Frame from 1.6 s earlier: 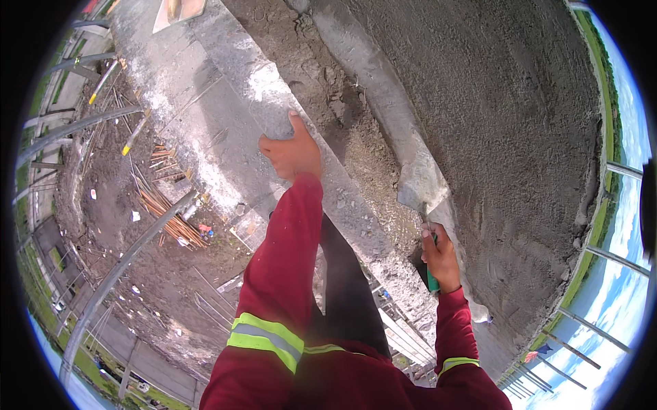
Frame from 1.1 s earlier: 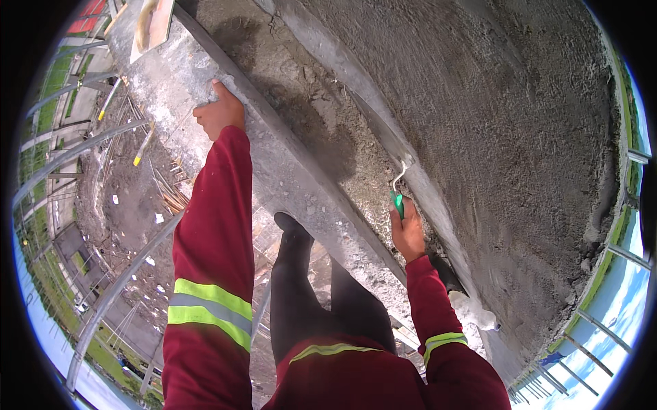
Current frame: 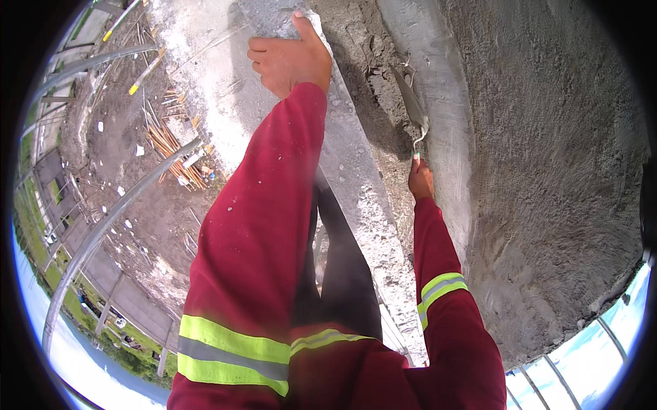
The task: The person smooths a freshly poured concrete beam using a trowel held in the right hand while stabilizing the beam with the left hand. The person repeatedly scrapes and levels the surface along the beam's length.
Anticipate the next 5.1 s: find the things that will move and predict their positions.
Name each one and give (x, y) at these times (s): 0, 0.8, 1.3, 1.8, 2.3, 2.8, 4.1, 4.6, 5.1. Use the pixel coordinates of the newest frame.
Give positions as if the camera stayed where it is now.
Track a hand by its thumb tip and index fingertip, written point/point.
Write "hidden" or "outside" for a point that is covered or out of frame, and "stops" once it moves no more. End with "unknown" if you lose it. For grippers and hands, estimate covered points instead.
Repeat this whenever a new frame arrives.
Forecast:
pointed steel trowel with green handle: (417, 115) (414, 109) (410, 80) (410, 53) (408, 43) (390, 34) (404, 63) (405, 74) (404, 65)
right hand: (420, 153)/(418, 162) (413, 148)/(412, 156) (408, 118)/(407, 131) (408, 97)/(407, 112) (405, 94)/(401, 104) (395, 96)/(395, 104) (403, 118)/(397, 125) (408, 116)/(403, 122) (406, 113)/(401, 130)

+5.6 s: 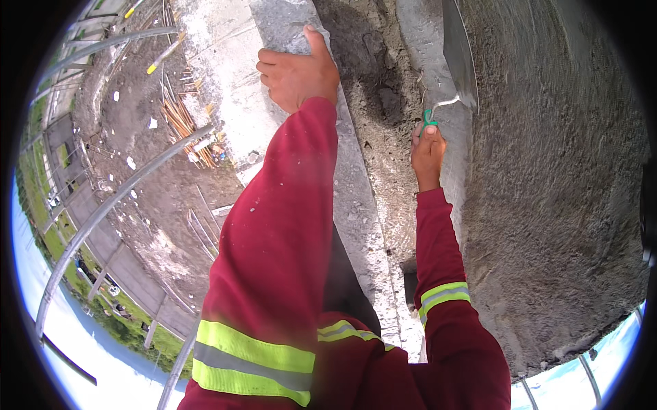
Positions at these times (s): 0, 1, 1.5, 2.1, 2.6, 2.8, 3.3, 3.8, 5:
pointed steel trowel with green handle: (461, 77) (406, 88) (422, 71) (429, 77) (411, 91) (423, 72) (430, 75) (423, 87) (411, 226)
right hand: (427, 131)/(413, 144) (411, 125)/(409, 145) (414, 122)/(409, 139) (413, 120)/(404, 131) (409, 122)/(405, 142) (410, 122)/(404, 141) (413, 127)/(406, 146) (413, 128)/(408, 150) (411, 262)/(401, 271)

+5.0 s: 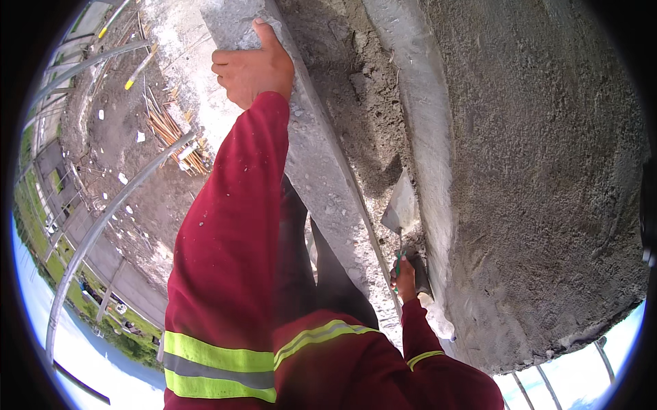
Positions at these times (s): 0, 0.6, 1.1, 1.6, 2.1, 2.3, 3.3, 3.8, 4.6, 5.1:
pointed steel trowel with green handle: (400, 213) (402, 169) (394, 177) (387, 120) (387, 154) (381, 112) (388, 130) (387, 144) (369, 91) (400, 182)
left hand: (264, 23)/(228, 59) (258, 22)/(220, 61) (256, 21)/(217, 61) (257, 21)/(216, 61) (257, 20)/(215, 61) (258, 19)/(217, 60) (257, 21)/(219, 61) (257, 20)/(220, 61) (260, 22)/(225, 60) (261, 23)/(228, 59)
right hand: (404, 250)/(395, 260) (403, 220)/(399, 227) (395, 223)/(389, 236) (389, 165)/(392, 167) (393, 198)/(384, 196) (385, 154)/(384, 149) (393, 184)/(389, 180) (391, 193)/(391, 189) (378, 143)/(375, 137) (397, 228)/(398, 221)

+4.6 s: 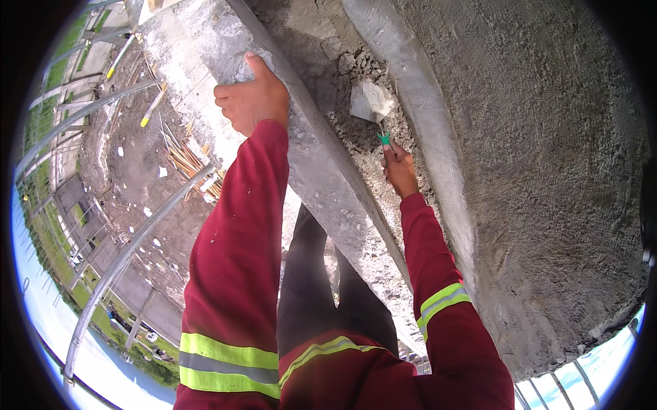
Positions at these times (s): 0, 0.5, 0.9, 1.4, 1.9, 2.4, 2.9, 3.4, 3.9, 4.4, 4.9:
pointed steel trowel with green handle: (372, 106) (417, 192) (414, 190) (391, 157) (384, 167) (344, 79) (338, 73) (376, 57) (135, 181) (402, 83) (356, 2)
left hand: (253, 55)/(228, 93) (254, 55)/(230, 93) (251, 54)/(226, 93) (252, 53)/(225, 92) (254, 55)/(230, 92) (257, 59)/(231, 96) (263, 60)/(230, 93) (267, 55)/(237, 84) (282, 54)/(242, 76) (278, 61)/(239, 87) (192, 11)/(192, 38)
right hand: (388, 156)/(385, 151) (419, 239)/(420, 232) (422, 244)/(423, 236) (411, 205)/(412, 198) (406, 221)/(405, 217) (354, 118)/(353, 127) (374, 98)/(372, 109) (427, 103)/(420, 116) (175, 207)/(179, 177) (380, 168)/(383, 164) (359, 50)/(359, 67)

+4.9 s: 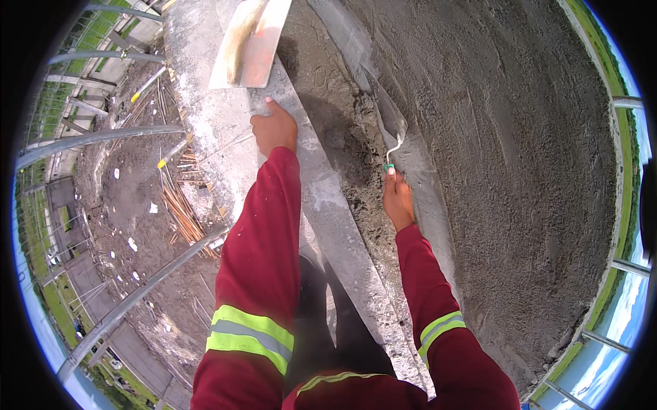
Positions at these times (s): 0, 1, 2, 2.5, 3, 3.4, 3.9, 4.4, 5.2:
pointed steel trowel with green handle: (393, 125) (343, 127) (397, 118) (408, 141) (385, 175) (386, 175) (396, 185) (397, 216) (394, 230)
left hand: (266, 101)/(257, 123) (269, 102)/(256, 124) (270, 100)/(258, 122) (272, 101)/(262, 122) (269, 100)/(257, 123) (267, 97)/(252, 120) (271, 99)/(261, 101) (271, 97)/(264, 108) (264, 93)/(250, 118)
right hand: (392, 171)/(387, 181) (361, 162)/(366, 174) (385, 167)/(380, 182) (391, 183)/(387, 200) (386, 214)/(383, 231) (387, 212)/(386, 225) (398, 219)/(398, 235) (397, 245)/(396, 262) (391, 265)/(386, 284)

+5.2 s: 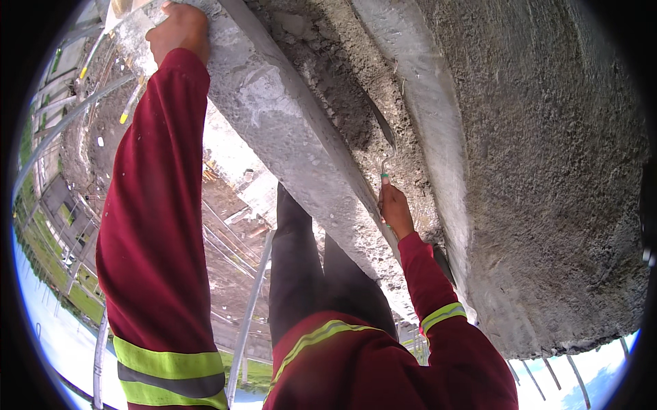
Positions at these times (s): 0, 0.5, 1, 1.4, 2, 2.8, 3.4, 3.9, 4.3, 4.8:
pointed steel trowel with green handle: (386, 133) (386, 127) (401, 137) (403, 127) (388, 145) (368, 110) (357, 78) (353, 65) (376, 98) (361, 90)
right hand: (384, 179)/(379, 201) (387, 181)/(382, 193) (394, 187)/(390, 199) (397, 177)/(391, 189) (391, 171)/(391, 190) (375, 153)/(376, 175) (382, 133)/(371, 138) (372, 115)/(367, 126) (391, 162)/(393, 153) (388, 157)/(386, 146)

